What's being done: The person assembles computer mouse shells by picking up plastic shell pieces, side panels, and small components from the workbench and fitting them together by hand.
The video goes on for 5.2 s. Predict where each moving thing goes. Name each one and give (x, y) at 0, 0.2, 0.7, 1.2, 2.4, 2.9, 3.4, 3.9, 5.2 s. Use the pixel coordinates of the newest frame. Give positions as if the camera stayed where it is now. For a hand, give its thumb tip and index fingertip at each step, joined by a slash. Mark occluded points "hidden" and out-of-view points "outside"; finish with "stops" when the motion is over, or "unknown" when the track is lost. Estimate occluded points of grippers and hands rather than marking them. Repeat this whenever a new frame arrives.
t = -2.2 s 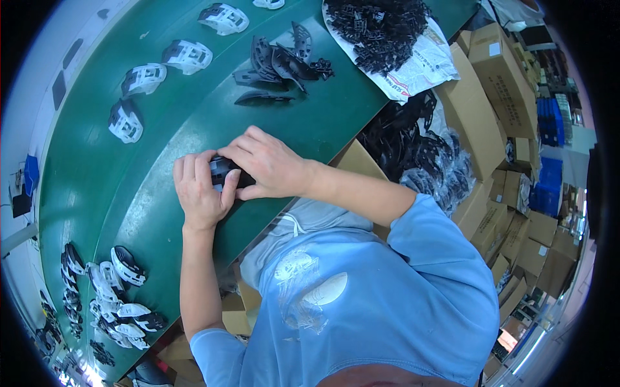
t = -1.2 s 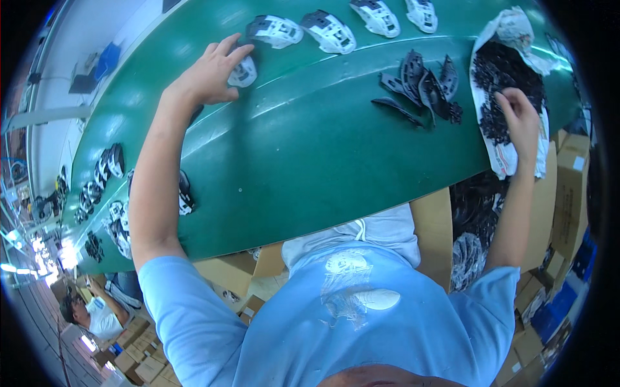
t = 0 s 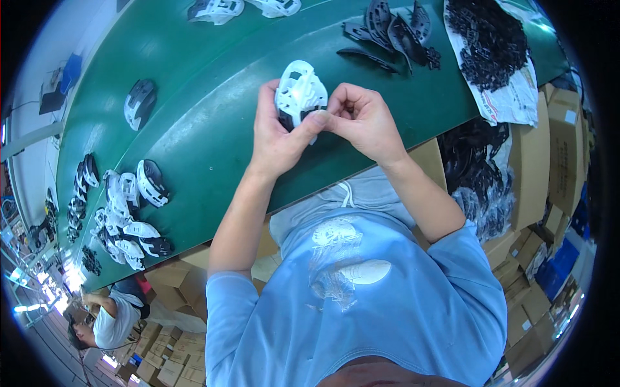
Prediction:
white and black mouse shell: (300, 97) (297, 112) (279, 101) (263, 109) (344, 104) (225, 80) (140, 88) stops
white and black mouse shell: (215, 10) (215, 10) (215, 10) (215, 10) (215, 10) (215, 10) (199, 31) (267, 73) (324, 119)
black curved side panel: (367, 58) (367, 58) (339, 74) (317, 80) (310, 120) hidden hidden hidden hidden
black curved side panel: hidden hidden hidden hidden (403, 43) (403, 43) (403, 43) (403, 43) (364, 69)
small black button piece: (315, 113) (309, 113) (296, 111) (315, 110) hidden hidden hidden hidden hidden
left hand: (324, 114)/(292, 85) (304, 120)/(290, 90) (276, 96)/(285, 81) (269, 99)/(279, 89) (315, 106)/(295, 88) (230, 94)/(189, 79) (182, 53)/(194, 15) (267, 74)/(264, 57) (326, 144)/(338, 76)
right hand: (315, 116)/(320, 113) (328, 111)/(330, 101) (352, 102)/(352, 78) (329, 116)/(327, 90) (306, 135)/(307, 93) (447, 33)/(453, 28) (475, 40)/(471, 32) (344, 95)/(339, 84) (384, 83)/(387, 74)

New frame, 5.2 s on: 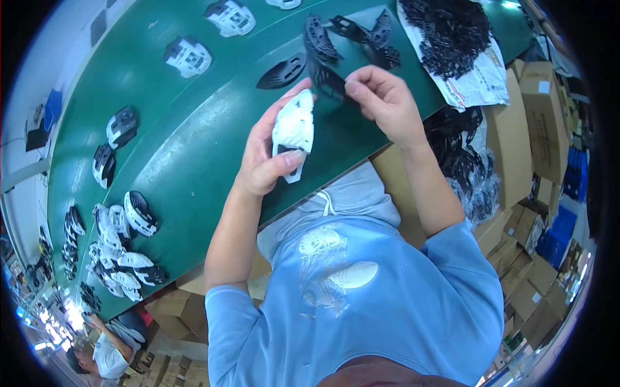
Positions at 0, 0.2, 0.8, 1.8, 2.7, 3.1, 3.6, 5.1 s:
white and black mouse shell: (294, 133) (276, 126) (254, 116) (280, 130) (195, 127) (130, 118) (116, 141) (116, 141)
white and black mouse shell: (188, 56) (188, 56) (188, 56) (188, 56) (188, 56) (188, 56) (167, 61) (272, 116)
black curved side panel: (327, 79) (313, 102) (280, 99) (301, 134) hidden hidden hidden hidden
left hand: (297, 156)/(303, 90) (286, 143)/(303, 88) (240, 117)/(247, 95) (300, 146)/(248, 107) (206, 124)/(178, 122) (144, 109)/(122, 98) (137, 98)/(144, 67) (270, 112)/(277, 100)
right hand: (349, 89)/(351, 80) (322, 102)/(322, 89) (297, 140)/(293, 111) (299, 149)/(290, 107) (396, 60)/(398, 45) (396, 53)/(403, 40) (432, 46)/(434, 39) (298, 125)/(297, 98)

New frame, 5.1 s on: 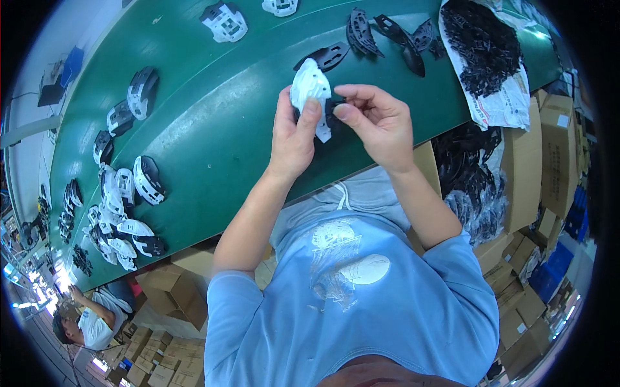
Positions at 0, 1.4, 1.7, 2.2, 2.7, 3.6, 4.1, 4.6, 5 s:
white and black mouse shell: (311, 97) (258, 100) (251, 99) (267, 101) (297, 97) (347, 112) (168, 82) (147, 101) (147, 101)
white and black mouse shell: (224, 22) (224, 22) (224, 22) (224, 22) (224, 22) (224, 22) (224, 22) (167, 54) (264, 88)
black curved side panel: (325, 56) (303, 66) (293, 85) (308, 85) (313, 84) hidden hidden hidden hidden
small black button piece: (332, 104) (282, 110) hidden hidden hidden hidden hidden hidden hidden
left hand: (306, 94)/(312, 85) (235, 98)/(268, 82) (258, 95)/(271, 88) (277, 97)/(277, 89) (263, 116)/(291, 93) (324, 120)/(299, 104) (196, 86)/(162, 75) (153, 69)/(159, 36) (246, 82)/(263, 75)
right hand: (333, 111)/(336, 85) (319, 99)/(309, 72) (310, 117)/(298, 89) (316, 120)/(311, 91) (313, 129)/(317, 80) (313, 141)/(315, 105) (473, 57)/(476, 48) (473, 48)/(473, 49) (388, 81)/(389, 68)

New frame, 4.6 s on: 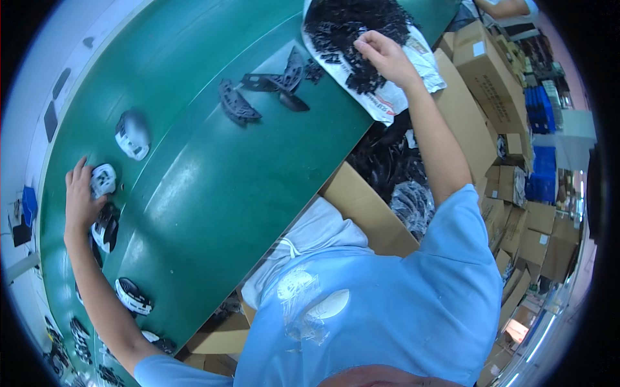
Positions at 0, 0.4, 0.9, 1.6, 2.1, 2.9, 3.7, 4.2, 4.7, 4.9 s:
white and black mouse shell: (103, 180) (180, 193) (206, 194) (202, 207) (237, 201) (206, 188) (220, 176) (241, 181) (163, 117) (163, 117)
white and black mouse shell: (132, 134) (132, 134) (132, 134) (132, 134) (132, 134) (132, 134) (132, 134) (132, 134) (120, 150) (118, 154)
black curved side panel: (294, 102) (294, 102) (294, 102) (275, 120) (260, 136) (221, 177) (229, 161) hidden hidden hidden
small black button piece: hidden (265, 132) (226, 191) hidden hidden (225, 192) hidden hidden hidden hidden
left hand: (97, 194)/(91, 163) (167, 193)/(181, 174) (197, 187)/(208, 175) (210, 214)/(212, 175) (243, 219)/(249, 161) (195, 190)/(200, 171) (197, 214)/(201, 175) (255, 173)/(233, 165) (135, 102)/(107, 105) (132, 142)/(100, 160)
right hand: (355, 44)/(356, 44) (275, 137)/(271, 124) (232, 191)/(229, 183) (258, 146)/(263, 130) (259, 150)/(257, 150) (245, 197)/(231, 176) (245, 200)/(228, 157) (252, 199)/(242, 165) (341, 58)/(339, 44) (346, 62)/(344, 48)

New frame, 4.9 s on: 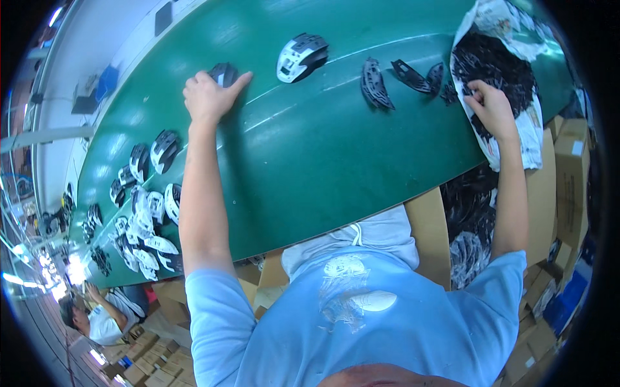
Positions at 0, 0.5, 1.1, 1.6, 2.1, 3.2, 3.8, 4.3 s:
white and black mouse shell: (223, 75) (264, 146) (277, 165) (298, 163) (308, 171) (312, 176) (314, 152) (305, 160)
black curved side panel: (411, 76) (411, 76) (411, 76) (411, 76) (411, 76) (327, 143) (335, 138) (341, 142)
small black button piece: (469, 91) (403, 133) (365, 159) (309, 173) hidden hidden (323, 158) hidden
left hand: (241, 71)/(199, 74) (262, 166)/(280, 131) (295, 168)/(271, 138) (290, 155)/(286, 125) (311, 172)/(297, 139) (296, 165)/(322, 132) (281, 136)/(299, 113) (309, 143)/(303, 124)
right hand: (468, 96)/(472, 83) (408, 140)/(407, 126) (369, 160)/(369, 153) (317, 174)/(316, 171) (325, 185)/(331, 175) (342, 170)/(343, 159) (349, 181)/(347, 160) (348, 180)/(346, 162)

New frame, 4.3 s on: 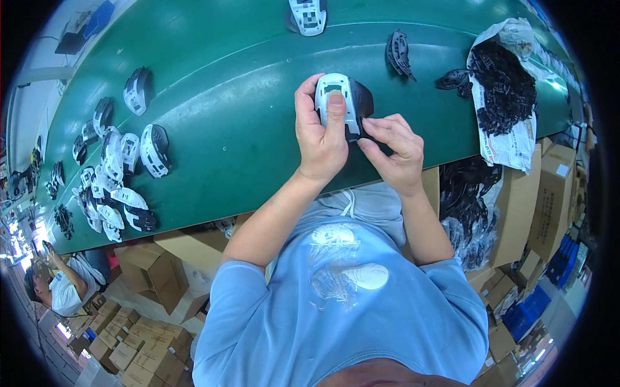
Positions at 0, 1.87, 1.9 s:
white and black mouse shell: (337, 104) (223, 30) (223, 30)
left hand: (334, 93)/(325, 75) (287, 68)/(282, 39) (289, 81)/(287, 54)
right hand: (359, 142)/(362, 123) (443, 169)/(448, 161) (453, 173)/(458, 166)

